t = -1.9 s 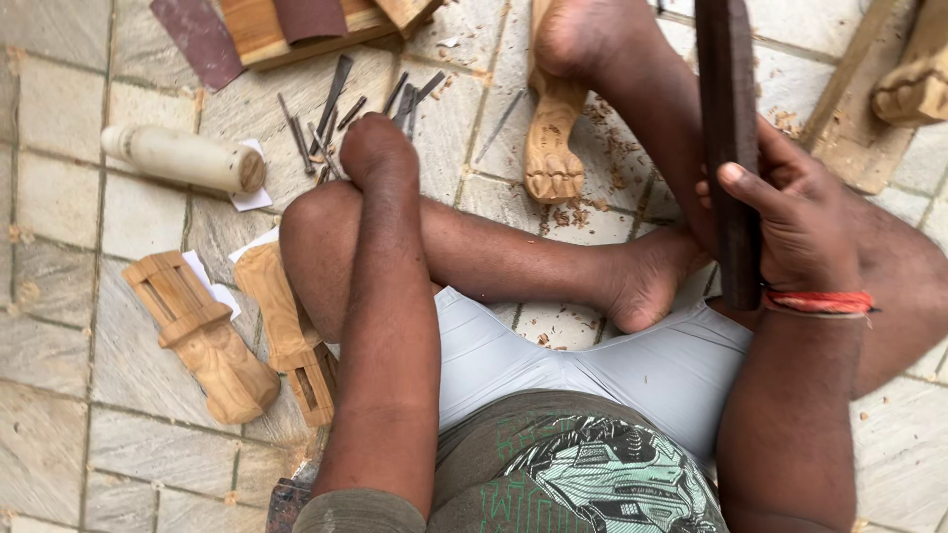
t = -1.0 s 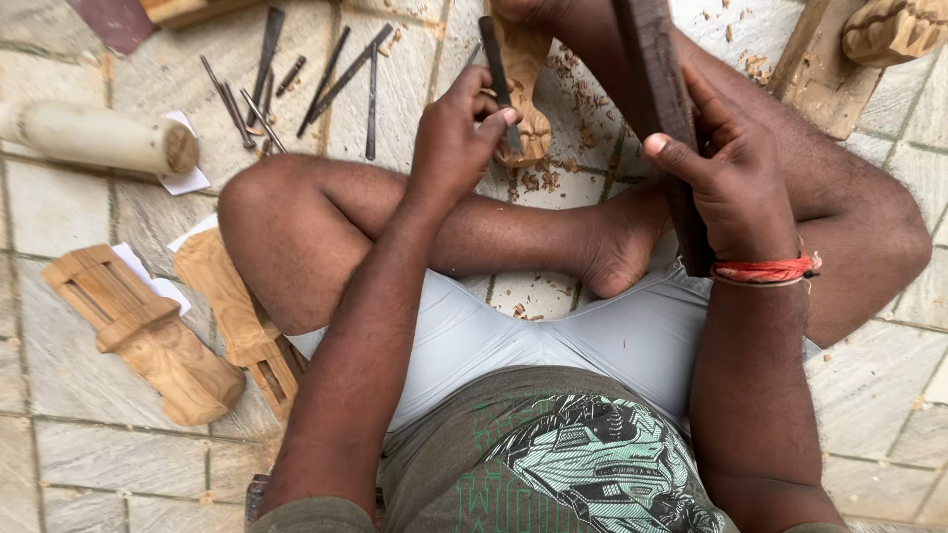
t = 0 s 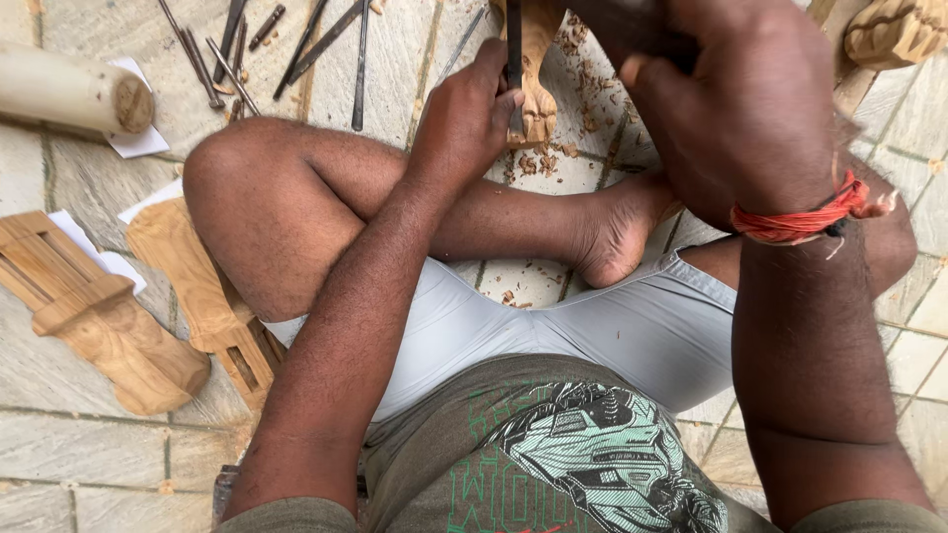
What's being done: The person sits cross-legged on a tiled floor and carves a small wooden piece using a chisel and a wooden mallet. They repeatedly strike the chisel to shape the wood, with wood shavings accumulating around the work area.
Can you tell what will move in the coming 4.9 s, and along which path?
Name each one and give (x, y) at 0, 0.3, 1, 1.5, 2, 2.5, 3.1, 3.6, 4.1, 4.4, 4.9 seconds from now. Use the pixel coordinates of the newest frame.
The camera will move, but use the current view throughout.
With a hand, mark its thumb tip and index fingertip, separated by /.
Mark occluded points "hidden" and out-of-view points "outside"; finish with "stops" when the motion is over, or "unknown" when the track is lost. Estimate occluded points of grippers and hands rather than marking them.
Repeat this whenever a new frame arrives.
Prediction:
dark wooden mallet bar: (637, 27) (630, 35) (661, 42) (634, 43) (672, 53) (697, 84) (672, 167) (676, 173) (675, 176) (670, 177) (710, 130)
wide flat steel chisel: (514, 59) (518, 63) (522, 67) (527, 73) (522, 65) (486, 54) (456, 60) (488, 162) (445, 108) (496, 73) (530, 91)
left hand: (521, 92)/(505, 53) (521, 96)/(508, 60) (517, 101)/(511, 67) (517, 105)/(512, 82) (520, 97)/(511, 66) (499, 71)/(490, 49) (478, 68)/(471, 66) (503, 163)/(510, 153) (480, 120)/(466, 103) (512, 80)/(511, 37) (545, 102)/(542, 75)
right hand: (619, 63)/(636, 21) (630, 59)/(637, 28) (656, 91)/(649, 20) (652, 106)/(665, 21) (662, 98)/(665, 23) (676, 141)/(720, 48) (667, 201)/(662, 157) (672, 201)/(664, 155) (674, 203)/(664, 155) (672, 202)/(661, 148) (671, 147)/(699, 70)

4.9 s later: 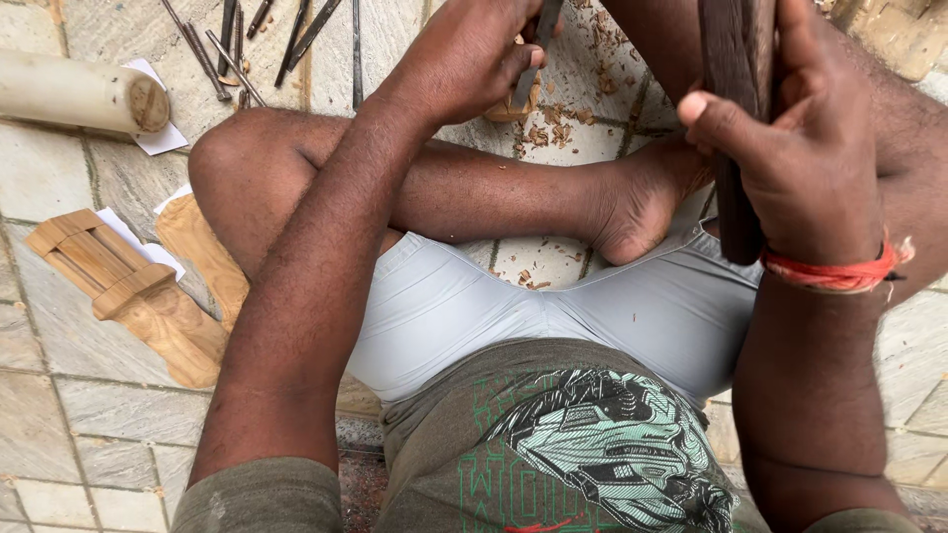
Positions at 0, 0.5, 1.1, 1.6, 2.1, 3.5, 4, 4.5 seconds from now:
dark wooden mallet bar: (735, 81) (705, 55) (749, 84) (769, 100) (759, 97) hidden hidden hidden
wide flat steel chisel: (539, 44) (551, 40) (503, 28) (488, 16) (466, 45) (527, 35) (527, 41) (524, 53)
left hand: (553, 57)/(549, 25) (544, 59)/(554, 25) (501, 3)/outside (496, 15)/(482, 11) (485, 48)/(468, 23) (536, 29)/(523, 2) (538, 34)/(524, 21) (539, 52)/(536, 23)
right hand: (683, 106)/(723, 4) (670, 103)/(713, 9) (703, 117)/outside (737, 105)/(787, 1) (726, 105)/(782, 0) unknown

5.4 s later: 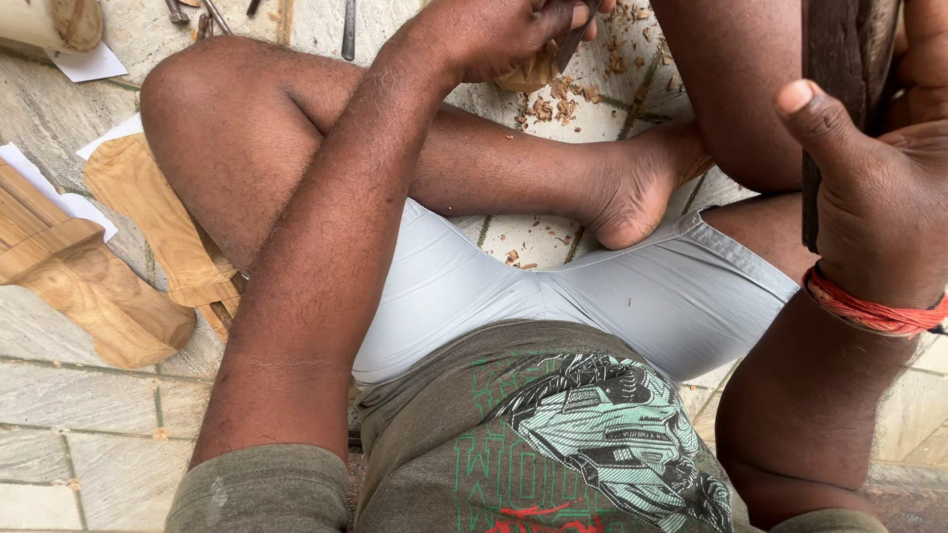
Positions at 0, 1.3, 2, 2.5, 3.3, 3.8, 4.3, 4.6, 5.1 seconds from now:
dark wooden mallet bar: (847, 67) (751, 68) (720, 84) (706, 73) (764, 70) (801, 100) (811, 115) (723, 240) (687, 204)
wide flat steel chisel: (575, 33) (592, 32) (599, 60) (596, 62) (576, 32) (561, 14) (544, 142) (535, 138) (536, 142)
left hand: (570, 7)/(572, 20) (582, 24)/(594, 37) (592, 62)/(609, 49) (588, 56)/(605, 44) (561, 41)/(573, 43) (574, 28)/(568, 3) (554, 165)/(553, 129) (535, 154)/(538, 141) (537, 149)/(544, 136)
right hand: (787, 116)/outside (726, 135)/(820, 27) (658, 162)/(769, 92) (668, 152)/(780, 80) (690, 157)/(806, 84) (755, 142)/(821, 71) (776, 152)/(853, 86) (758, 210)/(837, 170) (689, 181)/(697, 181)

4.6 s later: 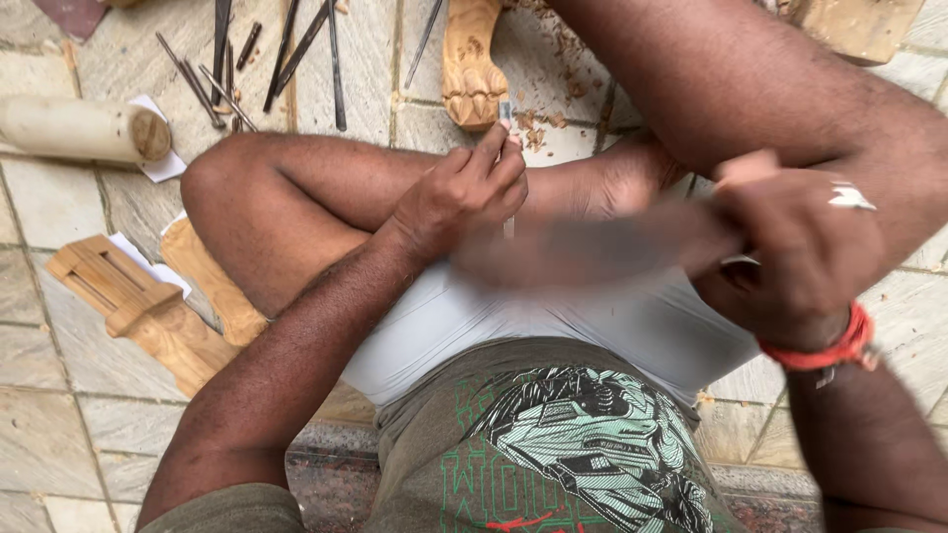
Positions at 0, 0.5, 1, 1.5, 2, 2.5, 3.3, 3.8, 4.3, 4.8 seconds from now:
dark wooden mallet bar: (652, 244) (652, 208) (648, 210) (645, 215) (646, 214) (646, 220) (680, 197) (779, 82) (772, 90) (772, 94)
wide flat steel chisel: (507, 166) (508, 169) (510, 170) (509, 169) (511, 169) (464, 128) (433, 78) (457, 47) (480, 157) (410, 47)
left hand: (508, 180)/(510, 168) (509, 175)/(515, 163) (511, 171)/(512, 159) (513, 172)/(514, 158) (512, 179)/(515, 161) (491, 126)/(491, 121) (463, 94)/(451, 60) (472, 49)/(464, 33) (485, 123)/(489, 126) (424, 62)/(412, 34)
right hand: (691, 211)/(736, 166) (650, 186)/(659, 185) (635, 185)/(650, 183) (647, 186)/(648, 184) (644, 187)/(645, 186) (644, 199)/(638, 190) (685, 151)/(725, 131) (736, 103)/(773, 85) (730, 97)/(768, 76) (735, 91)/(768, 76)

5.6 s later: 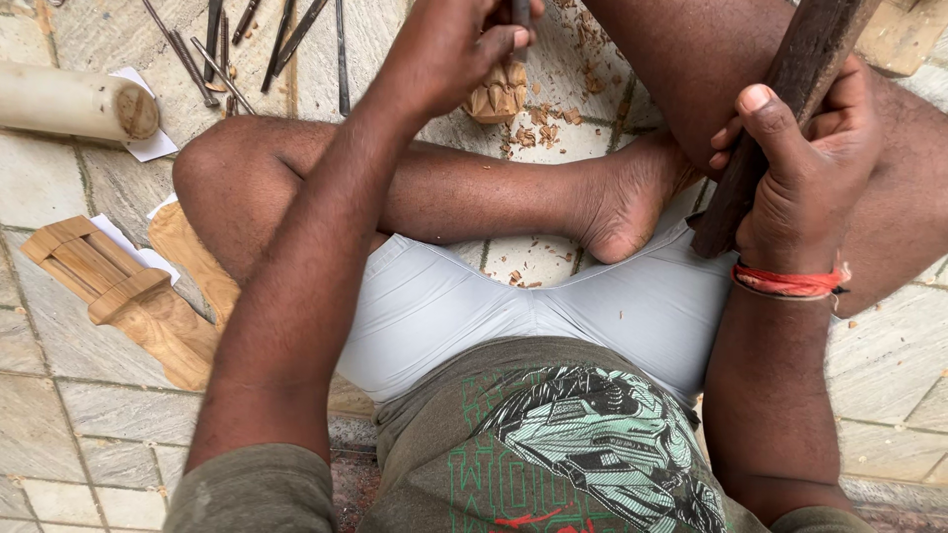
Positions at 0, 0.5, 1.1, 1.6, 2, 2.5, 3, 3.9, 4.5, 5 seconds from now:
dark wooden mallet bar: (785, 96) (762, 80) (715, 73) (753, 67) (748, 66) (685, 57) (641, 63) (670, 65) (824, 78) (802, 66)
wide flat steel chisel: (520, 18) (542, 27) (535, 27) (530, 27) (526, 28) (497, 34) (476, 21) (466, 30) (400, 23) (341, 17)
left hand: (528, 32)/(530, 24) (542, 50)/(533, 42) (541, 51)/(532, 40) (538, 46)/(529, 40) (537, 50)/(530, 42) (530, 52)/(543, 27) (509, 33)/(510, 44) (528, 30)/(535, 29) (382, 10)/(367, 11) (395, 48)/(373, 38)
right hand: (751, 91)/(790, 61) (722, 75)/(751, 36) (690, 80)/(716, 32) (706, 84)/(735, 16) (690, 85)/(737, 14) (653, 116)/outside (628, 156)/(705, 20) (637, 159)/(721, 33) (773, 119)/(836, 33) (762, 116)/(822, 19)

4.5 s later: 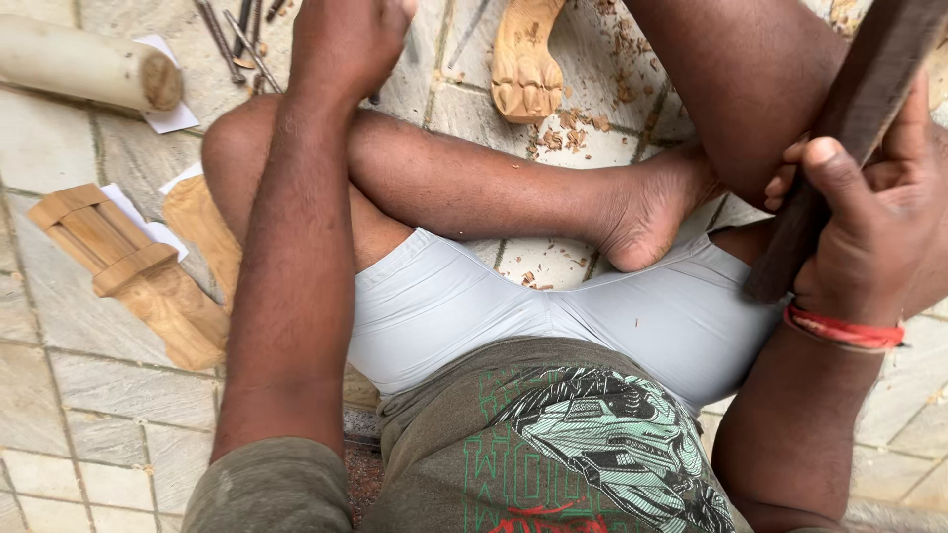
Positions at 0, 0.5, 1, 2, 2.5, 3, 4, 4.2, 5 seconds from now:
dark wooden mallet bar: (852, 118) (831, 106) (846, 90) (817, 115) (763, 121) (729, 104) (752, 116) (754, 117) (730, 108)
wide flat steel chisel: (473, 33) (419, 25) stops
narrow dark steel chisel: (370, 59) (370, 59) (370, 59) (512, 34) (568, 34) (582, 42) (556, 35) (567, 36) (572, 45)
left hand: (413, 11)/(397, 10) (419, 50)/(398, 37) (314, 9)/(311, 13) (521, 49)/(522, 30) (561, 67)/(562, 37) (545, 73)/(556, 45) (549, 57)/(561, 27) (549, 55)/(565, 39) (548, 67)/(561, 52)
right hand: (800, 154)/(864, 78) (791, 150)/(851, 63) (793, 148)/(849, 80) (772, 141)/(859, 54) (726, 153)/(837, 56) (652, 151)/(784, 34) (697, 170)/(821, 76) (696, 169)/(829, 71) (639, 154)/(764, 43)

